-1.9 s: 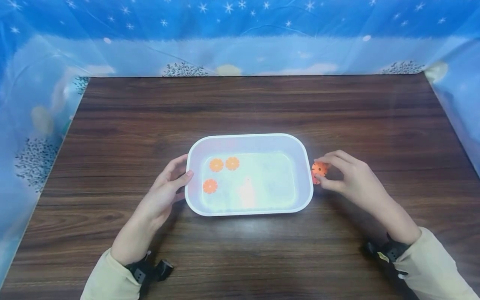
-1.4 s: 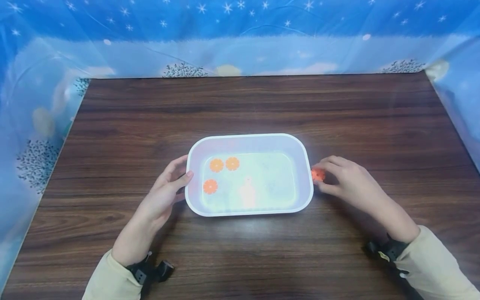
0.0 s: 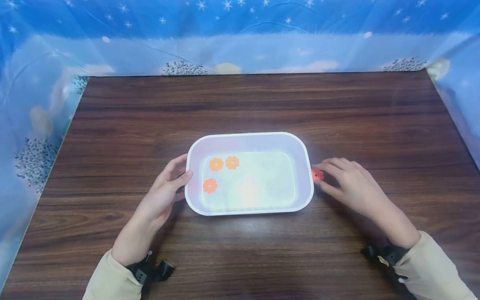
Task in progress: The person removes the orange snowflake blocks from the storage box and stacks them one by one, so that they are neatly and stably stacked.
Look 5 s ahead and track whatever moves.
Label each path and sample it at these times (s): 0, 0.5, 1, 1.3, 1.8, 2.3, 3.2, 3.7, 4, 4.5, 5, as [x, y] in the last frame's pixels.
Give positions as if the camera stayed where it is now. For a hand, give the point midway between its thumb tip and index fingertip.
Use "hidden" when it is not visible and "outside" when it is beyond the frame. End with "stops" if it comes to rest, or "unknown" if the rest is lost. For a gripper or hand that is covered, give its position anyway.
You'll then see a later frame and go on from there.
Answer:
right hand: [307, 174] [312, 153] [274, 140] [251, 140] [222, 149] [221, 161] [225, 165] [224, 167] [223, 169] [225, 169] [226, 158]

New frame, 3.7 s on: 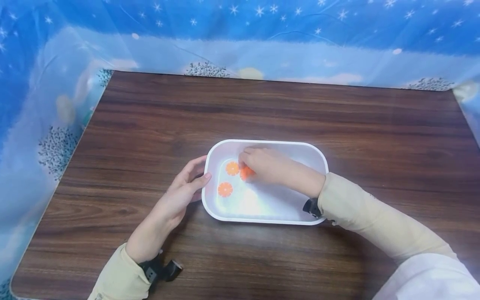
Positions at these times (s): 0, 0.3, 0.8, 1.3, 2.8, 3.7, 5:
orange snowflake block: [247, 172] [246, 173] [247, 173] [252, 161] [337, 170] [344, 187] [341, 188]
right hand: [242, 171] [240, 174] [242, 173] [247, 163] [327, 173] [331, 186] [326, 188]

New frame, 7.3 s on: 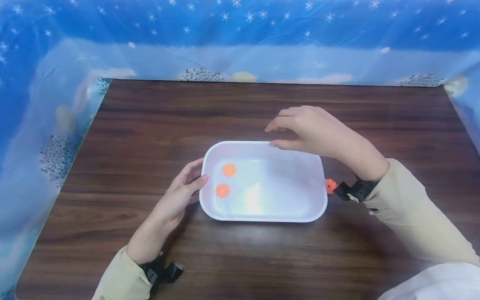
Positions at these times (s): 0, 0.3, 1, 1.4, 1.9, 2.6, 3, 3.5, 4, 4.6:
orange snowflake block: [229, 170] [229, 170] [229, 170] [229, 170] [230, 170] [229, 173] [228, 175] [226, 177] [229, 174] [248, 168]
right hand: [264, 141] [246, 143] [226, 159] [223, 167] [227, 170] [224, 174] [223, 174] [222, 175] [226, 175] [246, 170]

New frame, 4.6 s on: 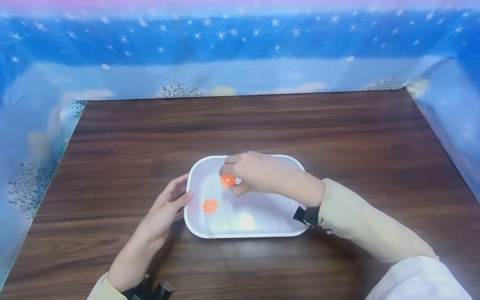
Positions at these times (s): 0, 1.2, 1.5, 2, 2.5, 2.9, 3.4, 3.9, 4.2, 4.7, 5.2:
orange snowflake block: [228, 179] [325, 173] [325, 183] [319, 188] [316, 188] stops
right hand: [226, 182] [317, 175] [316, 185] [310, 189] [309, 188] [307, 189] [306, 189] [306, 188] [308, 185] [294, 174] [257, 183]

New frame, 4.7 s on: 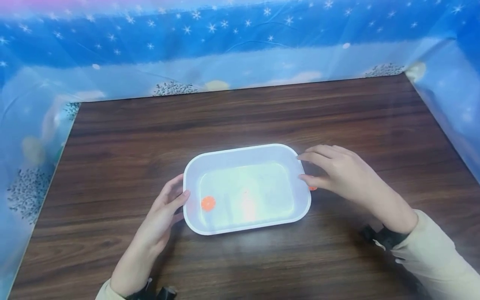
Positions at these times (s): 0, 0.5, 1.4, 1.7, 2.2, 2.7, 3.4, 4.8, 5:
orange snowflake block: [209, 203] [209, 203] [209, 203] [209, 203] [205, 204] [206, 206] [206, 206] [279, 184] [297, 178]
right hand: [291, 168] [254, 178] [204, 199] [202, 200] [206, 197] [205, 198] [205, 203] [272, 185] [289, 180]

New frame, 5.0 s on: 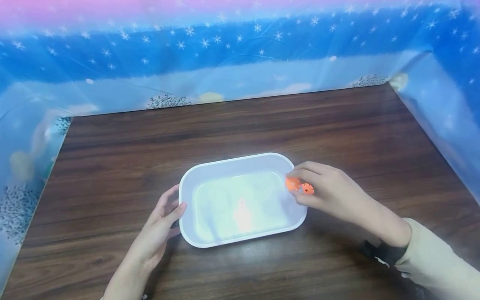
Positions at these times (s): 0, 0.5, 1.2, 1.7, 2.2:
orange snowflake block: [293, 183] [312, 185] [308, 192] stops
right hand: [285, 185] [302, 186] [300, 189] stops

